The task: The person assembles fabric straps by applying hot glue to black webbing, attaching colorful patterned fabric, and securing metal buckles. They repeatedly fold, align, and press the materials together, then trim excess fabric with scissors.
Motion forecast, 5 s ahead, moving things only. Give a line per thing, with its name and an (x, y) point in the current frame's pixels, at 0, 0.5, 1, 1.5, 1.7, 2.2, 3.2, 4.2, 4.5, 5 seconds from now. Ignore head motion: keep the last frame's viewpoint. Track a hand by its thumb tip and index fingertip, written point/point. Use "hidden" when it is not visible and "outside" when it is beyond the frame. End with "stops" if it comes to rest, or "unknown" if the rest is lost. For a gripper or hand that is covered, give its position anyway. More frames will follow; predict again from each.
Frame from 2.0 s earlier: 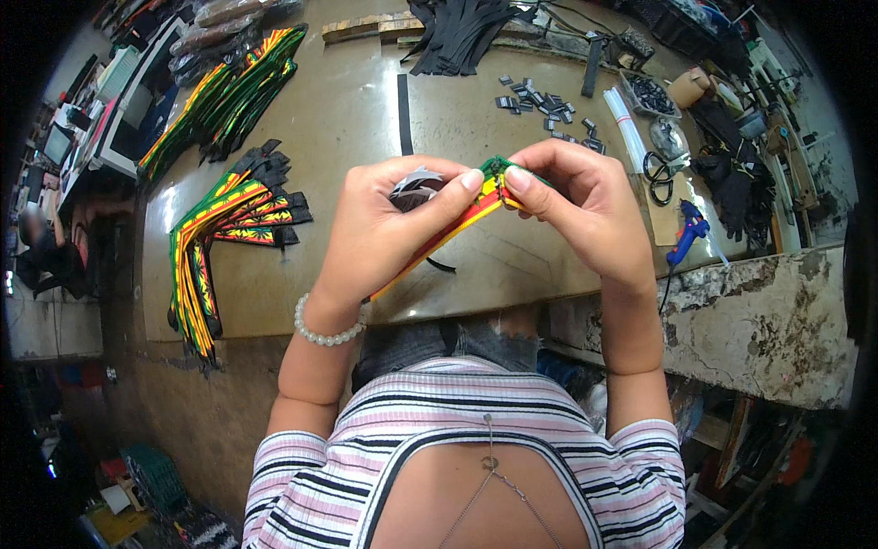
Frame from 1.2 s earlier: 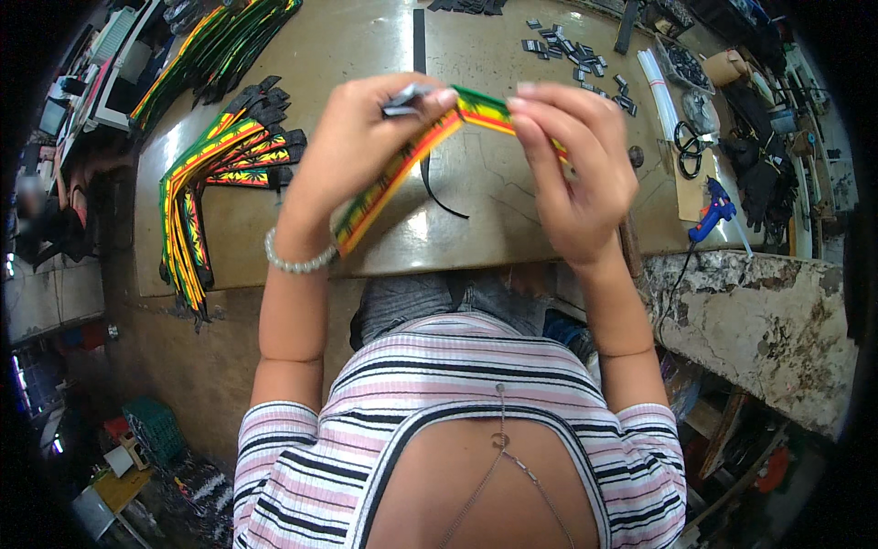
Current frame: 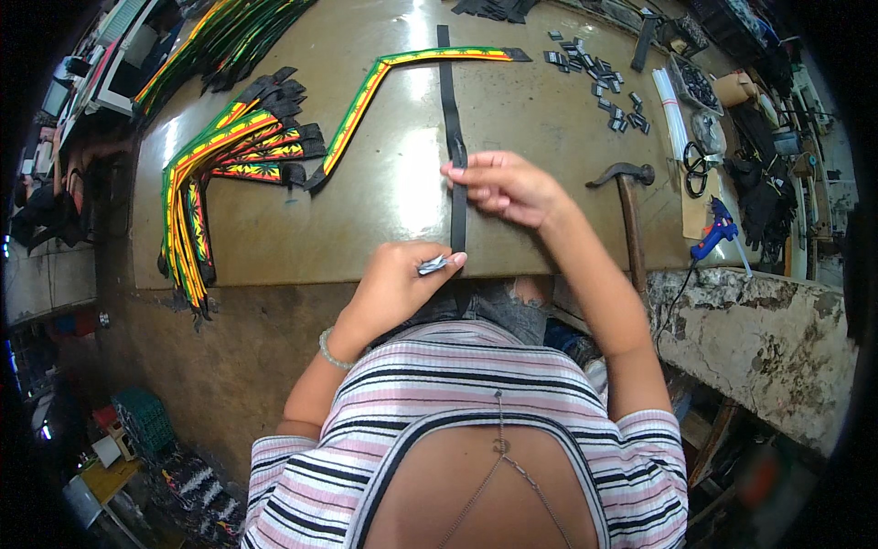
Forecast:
long black webbing strip: (454, 137) (470, 146) (451, 142) (452, 145) (453, 138) (461, 139) (458, 118) stops
bunch of small black-and-white labels: (432, 265) (435, 281) (446, 273) (447, 285) (449, 284) (454, 290) (459, 256) (472, 271) (467, 262) (417, 239)
left hand: (459, 263)/(446, 262) (463, 279)/(441, 280) (465, 273)/(448, 259) (463, 282)/(459, 261) (463, 279)/(459, 262) (465, 282)/(466, 268) (497, 257)/(502, 224) (509, 290)/(512, 275) (502, 280)/(505, 271) (461, 239)/(445, 232)
right hand: (454, 172)/(441, 176) (490, 42)/(478, 44) (446, 53)/(460, 51) (455, 100)/(457, 94) (455, 93)/(458, 88) (465, 93)/(468, 87) (500, 231)/(497, 232) (522, 277)/(500, 274) (519, 274)/(485, 259) (495, 255)/(451, 248)

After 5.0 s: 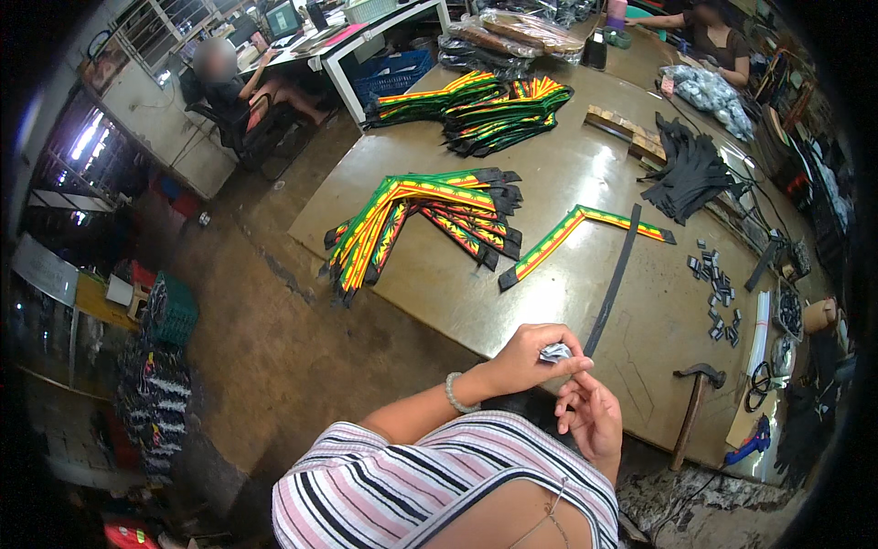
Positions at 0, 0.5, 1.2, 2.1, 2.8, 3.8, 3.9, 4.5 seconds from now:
green, yellow and red V-shaped strap: (580, 211) (580, 211) (576, 207) (694, 407) (652, 401) (668, 375) (671, 370) (638, 480)
bunch of small black-and-white labels: (554, 353) (544, 375) (562, 200) (655, 348) (696, 320) stops
left hand: (583, 367)/(574, 358) (569, 390)/(588, 359) (574, 210)/(553, 201) (667, 363)/(664, 355) (642, 406)/(651, 391) (660, 379)/(672, 379) (660, 375)/(672, 375) (610, 480)/(625, 485)
right hand: (596, 390)/(568, 372) (581, 389)/(570, 383) (676, 434)/(683, 430) (709, 422)/(711, 401) (649, 399)/(648, 393) (758, 374)/(768, 384) (759, 375)/(769, 385) (658, 514)/(664, 504)

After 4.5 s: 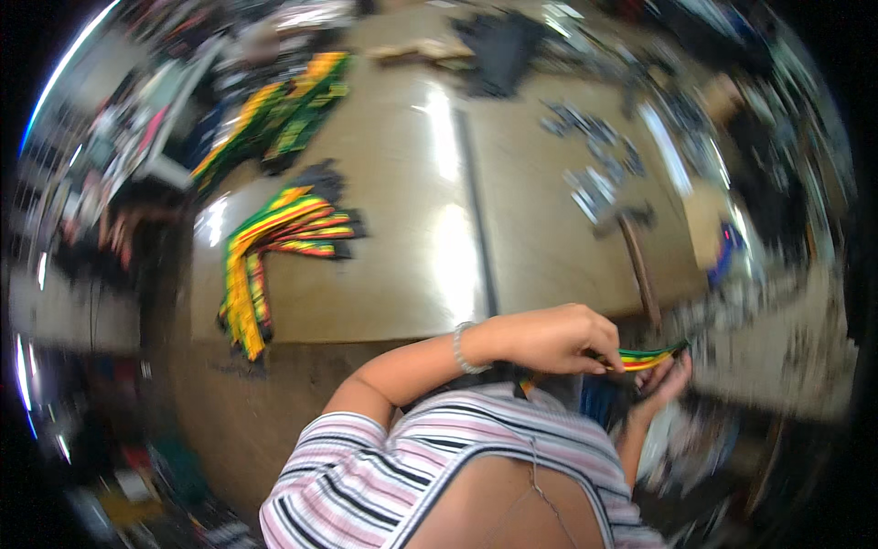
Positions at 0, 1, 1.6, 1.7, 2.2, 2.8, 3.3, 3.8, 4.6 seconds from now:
green, yellow and red V-shaped strap: (624, 360) (526, 355) stops
left hand: (595, 376)/(614, 372) (528, 371)/(539, 355) (527, 372)/(539, 357) (525, 372)/(536, 357) (522, 378)/(537, 362) (523, 373)/(538, 355) stops
right hand: (679, 365)/(678, 351) (547, 415)/(551, 399) (547, 417)/(554, 400) (548, 416)/(555, 401) (542, 420)/(550, 406) (543, 429)/(551, 402) (543, 426)/(552, 404) (540, 420)/(549, 409) (544, 427)/(551, 405)

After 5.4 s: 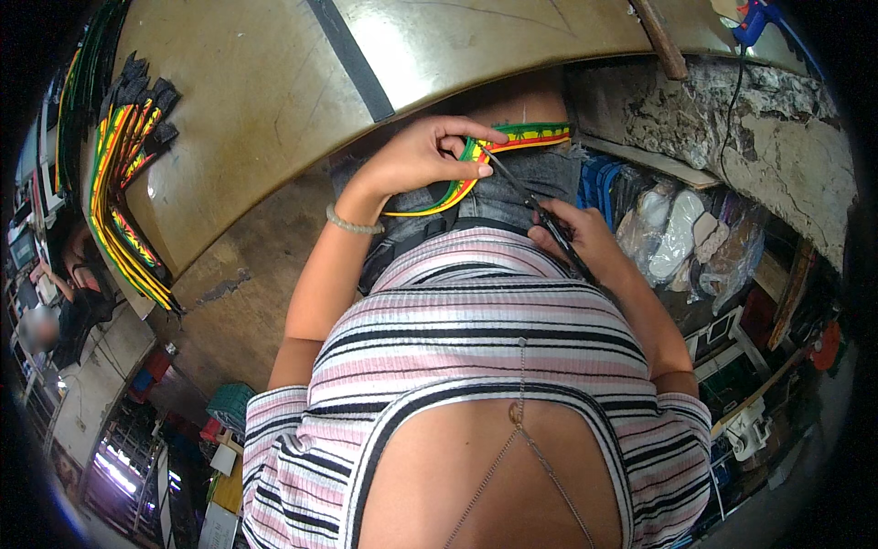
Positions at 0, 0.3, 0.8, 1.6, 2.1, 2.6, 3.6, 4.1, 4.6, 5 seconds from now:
green, yellow and red V-shaped strap: (477, 150) (471, 139) (466, 203) (380, 67) (410, 167) (406, 208) outside outside outside (378, 141)
left hand: (486, 177)/(502, 142) (479, 166)/(490, 134) (468, 218)/(478, 171) (366, 99)/(373, 2) (403, 172)/(390, 190) (392, 204)/(405, 244) outside (178, 2)/(209, 7) outside (362, 123)/(358, 125)

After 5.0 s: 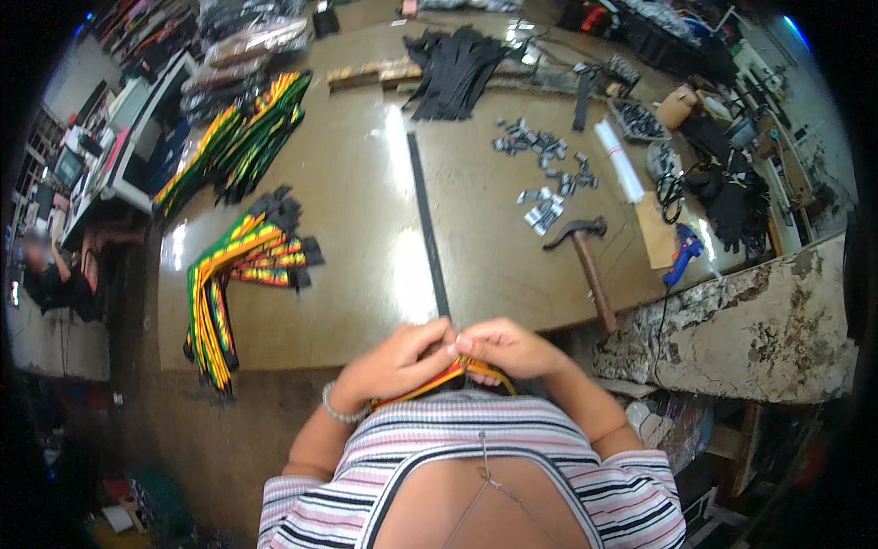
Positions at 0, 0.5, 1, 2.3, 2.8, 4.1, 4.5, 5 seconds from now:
green, yellow and red V-shaped strap: (461, 361) (461, 320) (456, 323) (327, 274) (473, 328) (494, 390) (490, 387) (490, 383)
black scissors: (669, 192) (669, 192) (669, 192) (664, 180) (636, 289) (537, 433) (537, 431) (557, 422)
left hand: (459, 352)/(449, 350) (458, 306)/(459, 316) (453, 316)/(452, 319) (337, 289)/(334, 271) (456, 361)/(444, 350) (494, 407)/(510, 384) (492, 405)/(509, 381) (489, 404)/(504, 378)
right hand: (458, 340)/(449, 367) (462, 296)/(456, 328) (465, 323)/(463, 339) (658, 191)/(675, 191) (620, 303)/(627, 278) (527, 445)/(533, 430) (524, 439)/(531, 430) (551, 438)/(550, 421)

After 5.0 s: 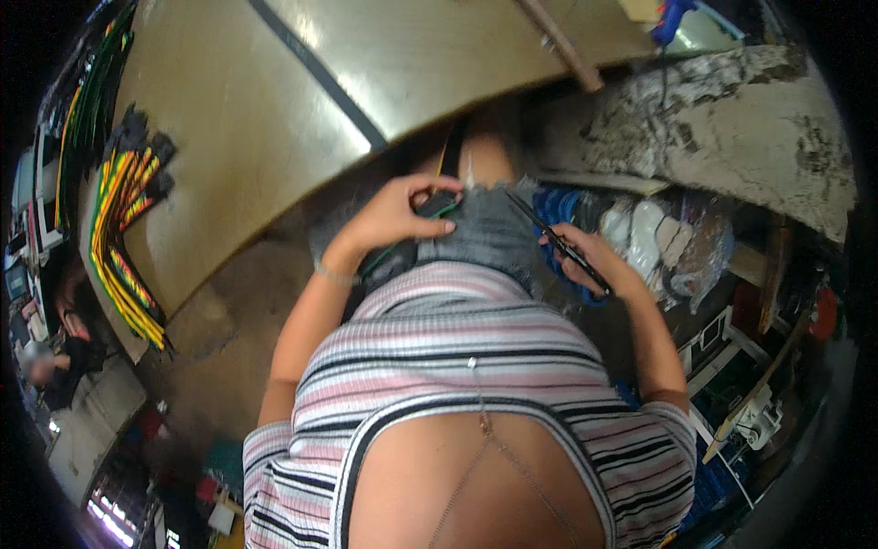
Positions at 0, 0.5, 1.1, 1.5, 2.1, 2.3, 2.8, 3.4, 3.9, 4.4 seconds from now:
green, yellow and red V-shaped strap: (442, 202) (398, 222) (309, 151) (312, 120) (315, 111) (314, 111) (311, 108) outside outside (273, 115)
black scissors: (551, 236) hidden outside stops
left hand: (449, 230)/(460, 190) (414, 228)/(415, 206) (292, 159)/(299, 111) (291, 125)/(298, 111) (306, 123)/(315, 107) (306, 132)/(312, 104) (299, 128)/(307, 94) (188, 58)/(170, 39) (336, 169)/(324, 147) (254, 135)/(262, 120)

